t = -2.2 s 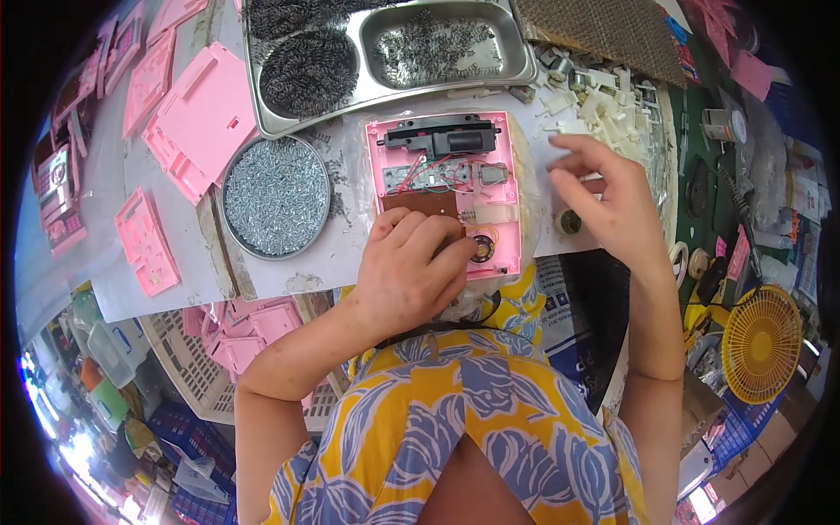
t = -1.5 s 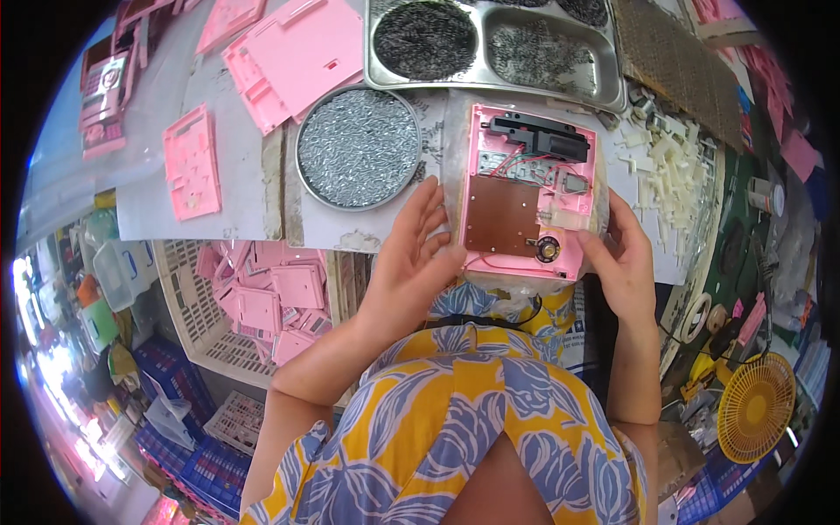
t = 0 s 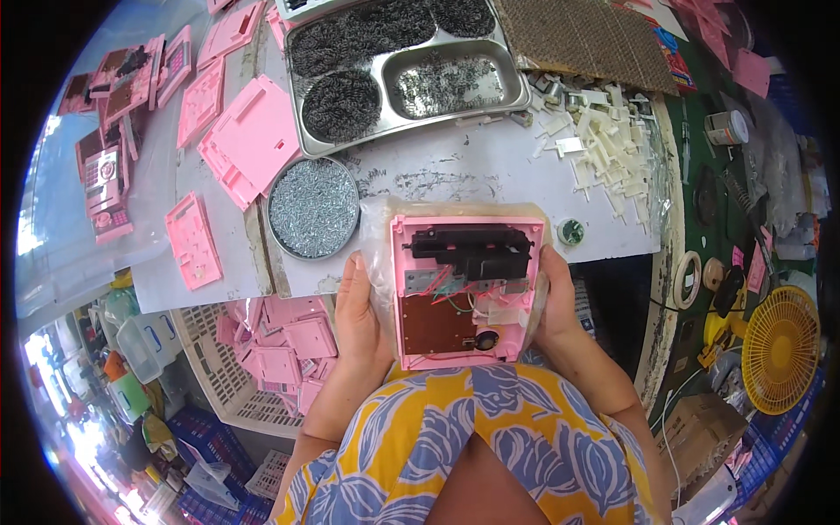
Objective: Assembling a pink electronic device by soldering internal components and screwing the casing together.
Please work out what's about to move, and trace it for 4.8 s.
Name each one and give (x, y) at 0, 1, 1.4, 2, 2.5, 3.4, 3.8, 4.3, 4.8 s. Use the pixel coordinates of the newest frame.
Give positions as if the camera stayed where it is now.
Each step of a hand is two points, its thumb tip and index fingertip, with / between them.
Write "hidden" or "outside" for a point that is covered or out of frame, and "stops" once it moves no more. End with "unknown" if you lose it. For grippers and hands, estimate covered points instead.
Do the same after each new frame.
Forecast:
pink device housing with circuit board: (466, 291) (444, 291) (451, 256) (434, 238) (413, 244) (403, 280) (408, 265) (482, 243) (470, 229)
plastic-wrapped beige foam pad: (459, 213) (440, 211) (517, 240) (510, 242) (461, 243) (459, 286) (457, 275) (478, 163) (463, 152)
left hand: (359, 263)/(376, 238) (361, 238)/(407, 239) (347, 224)/(410, 210) (346, 215)/(396, 196) (341, 228)/(398, 193) (379, 236)/(437, 201) (335, 240)/(389, 197) (407, 202)/(407, 175) (404, 186)/(406, 165)
right hand: (542, 247)/(505, 229) (524, 279)/(500, 214) (558, 236)/(517, 190) (560, 238)/(521, 209) (483, 256)/(465, 269) (511, 162)/(489, 165) (469, 149)/(459, 146) (541, 192)/(517, 193) (535, 170)/(528, 158)

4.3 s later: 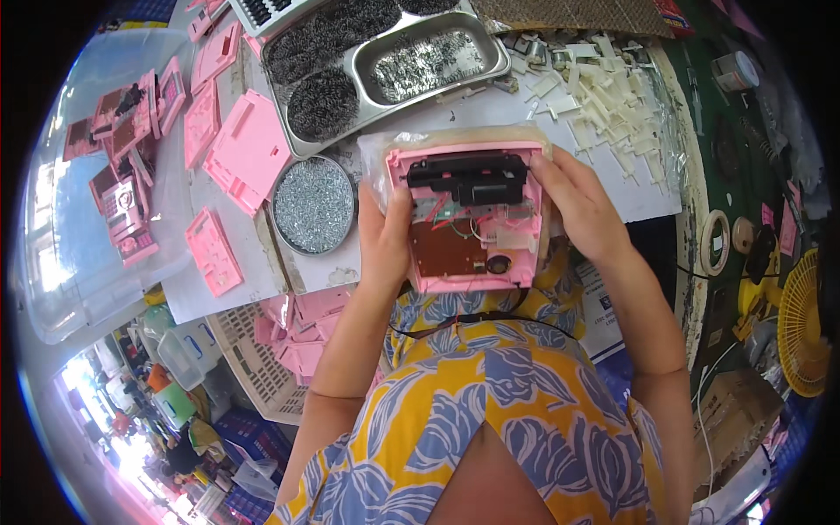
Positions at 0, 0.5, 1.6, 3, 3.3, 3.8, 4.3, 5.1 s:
pink device housing with circuit board: (469, 218) (460, 206) (464, 169) stops
plastic-wrapped beige foam pad: (462, 136) (446, 128) (475, 263) stops
left hand: (397, 187)/(399, 160) (393, 171)/(396, 150) (414, 212)/(377, 177) (453, 251)/(455, 221) (475, 196)/(491, 154) (482, 216)/(494, 172) (471, 179)/(470, 174) (478, 203)/(494, 166)
right hand: (532, 156)/(512, 162) (524, 135)/(522, 124) (541, 181)/(547, 124) (445, 262)/(439, 243) (482, 244)/(474, 221) (527, 147)/(537, 147) (532, 143)/(536, 147) (525, 153)/(534, 155)

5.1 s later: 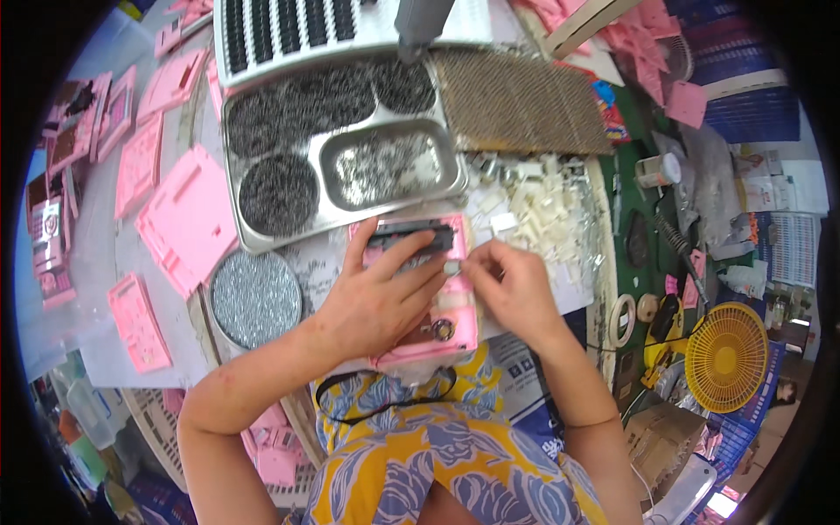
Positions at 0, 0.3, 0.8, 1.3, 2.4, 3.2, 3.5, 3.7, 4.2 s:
pink back cover panel: hidden hidden hidden (612, 123) (422, 276) (409, 282) stops
gray electric screwdriver: (423, 21) (423, 21) (423, 21) hidden hidden hidden hidden (458, 47) (617, 363)
left hand: (419, 310)/(438, 278) (392, 322)/(412, 286) (375, 331)/(401, 300) (388, 260)/(373, 259) (399, 326)/(358, 248) (294, 302)/(283, 285) (265, 277)/(258, 283) (254, 279)/(248, 285) (432, 354)/(425, 340)
right hand: (466, 266)/(472, 266) (515, 96)/(514, 95) outside (677, 177)/(678, 149) (469, 322)/(480, 262) (527, 177)/(522, 140) unknown

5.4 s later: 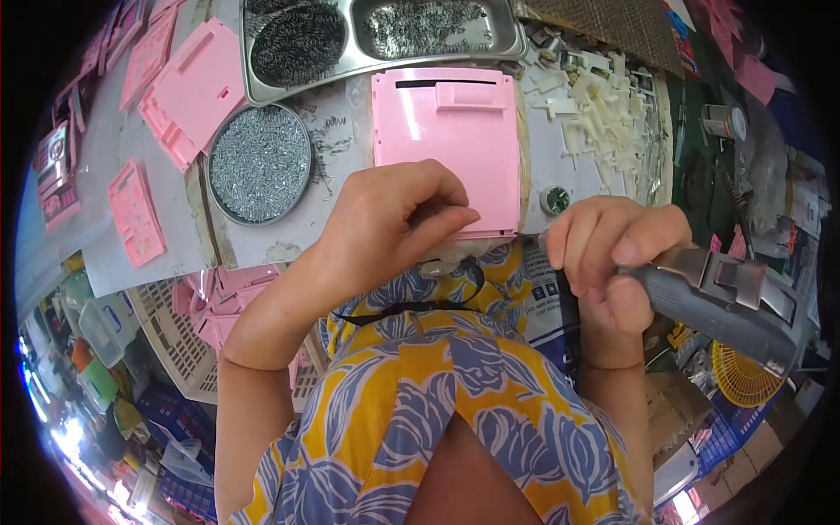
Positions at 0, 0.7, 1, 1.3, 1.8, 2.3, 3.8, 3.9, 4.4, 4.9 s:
gray electric screwdriver: (702, 295) (662, 319) (719, 311) (717, 311) (690, 196) (725, 205) (501, 86) (465, 104) (429, 25) outside
left hand: (463, 217)/(450, 206) (479, 238)/(479, 225) (491, 247)/(497, 230) (498, 250)/(498, 234) (485, 190)/(450, 196) (490, 201)/(497, 183) (400, 207)/(401, 198) (398, 205)/(397, 194) (389, 185)/(379, 185) (346, 147)/(327, 156)
right hand: (613, 297)/(630, 253) (549, 299)/(574, 273) (678, 384)/(700, 305) (667, 372)/(686, 298) (587, 177)/(613, 147) (705, 268)/(698, 180) (489, 324)/(506, 82) (432, 311)/(463, 93) (366, 103)/(378, 37) (353, 11)/(367, 2)

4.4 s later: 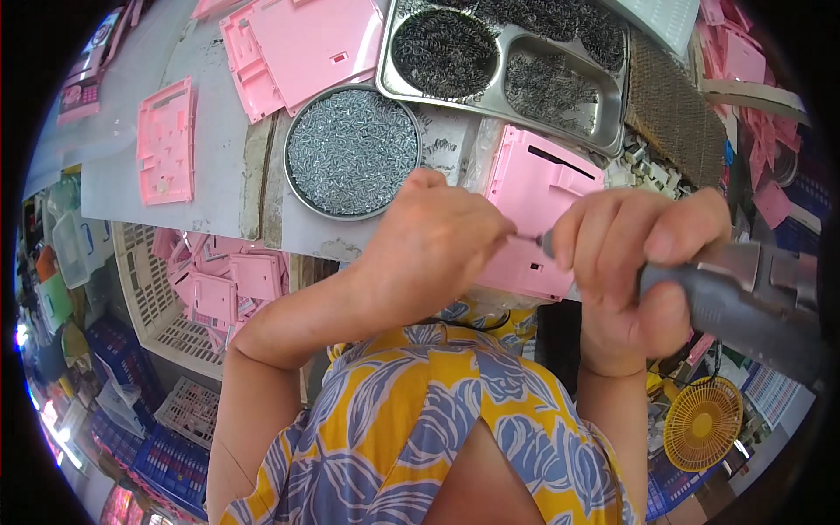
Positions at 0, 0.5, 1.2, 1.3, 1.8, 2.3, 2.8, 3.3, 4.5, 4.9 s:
pink back cover panel: (541, 207) (541, 207) (541, 207) (541, 207) (541, 207) (541, 207) (541, 207) (541, 207) (582, 249) (210, 345)
gray electric screwdriver: (715, 291) (683, 136) (690, 234) (687, 220) (660, 203) (687, 272) (691, 276) (666, 374) (731, 462) (783, 340)
left hand: (495, 233)/(489, 232) (462, 180)/(446, 182) (476, 187)/(474, 176) (401, 150)/(398, 135) (383, 146)/(374, 145) (383, 152)/(369, 146) (360, 131)/(354, 131) (475, 273)/(486, 266) (592, 241)/(606, 205) (181, 281)/(168, 258)
right hand: (668, 287)/(669, 226) (575, 94)/(583, 91) (652, 243)/(631, 167) (617, 209)/(605, 156) (559, 196)/(562, 162) (670, 294)/(660, 219) (671, 283)/(656, 209) (639, 412)/(653, 338) (749, 474)/(761, 447) (747, 318)/(757, 252)

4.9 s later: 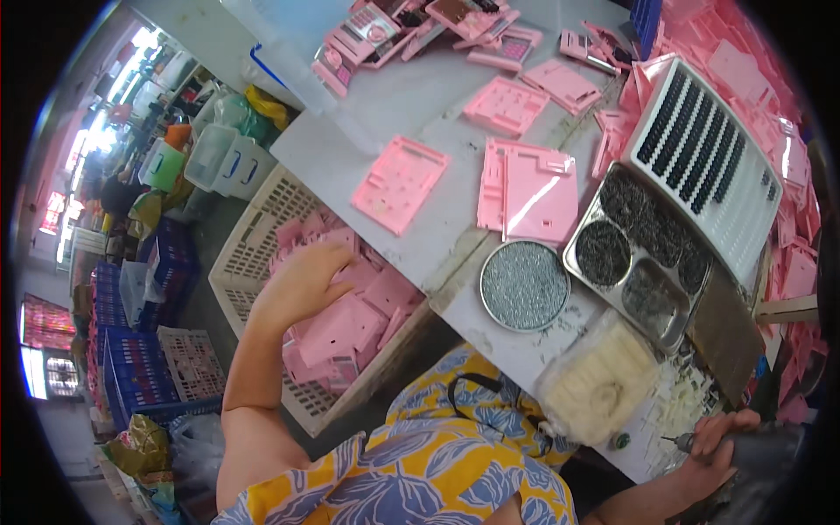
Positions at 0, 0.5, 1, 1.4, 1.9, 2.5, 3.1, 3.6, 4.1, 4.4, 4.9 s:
gray electric screwdriver: (748, 449) (765, 425) (798, 281) (798, 281) (798, 281) (798, 281) (798, 281) (798, 281) (798, 281) (798, 281) hidden
pink device housing with circuit board: hidden (467, 14) (652, 199) (631, 389) (603, 378) (611, 380) stops
small black round speaker: hidden hidden hidden hidden hidden hidden hidden hidden hidden (723, 198) (597, 423)
left hand: (361, 276)/(362, 253) (464, 19)/(459, 19) (570, 215)/(571, 188) (556, 407)/(580, 399) (552, 417)/(559, 414) (568, 441)/(590, 439) (543, 386)/(541, 383) (528, 409)/(540, 399) (539, 406)/(550, 399) (538, 408)/(549, 400) (535, 400)/(550, 395)
right hand: (726, 449)/(744, 413) (729, 433)/(754, 396) (613, 367)/(623, 322) (661, 398)/(640, 381) (628, 383)/(639, 392) (591, 508)/(597, 478) (560, 435)/(577, 412) (543, 405)/(557, 407) (728, 233)/(731, 226) (720, 196)/(725, 192) (608, 427)/(619, 419)

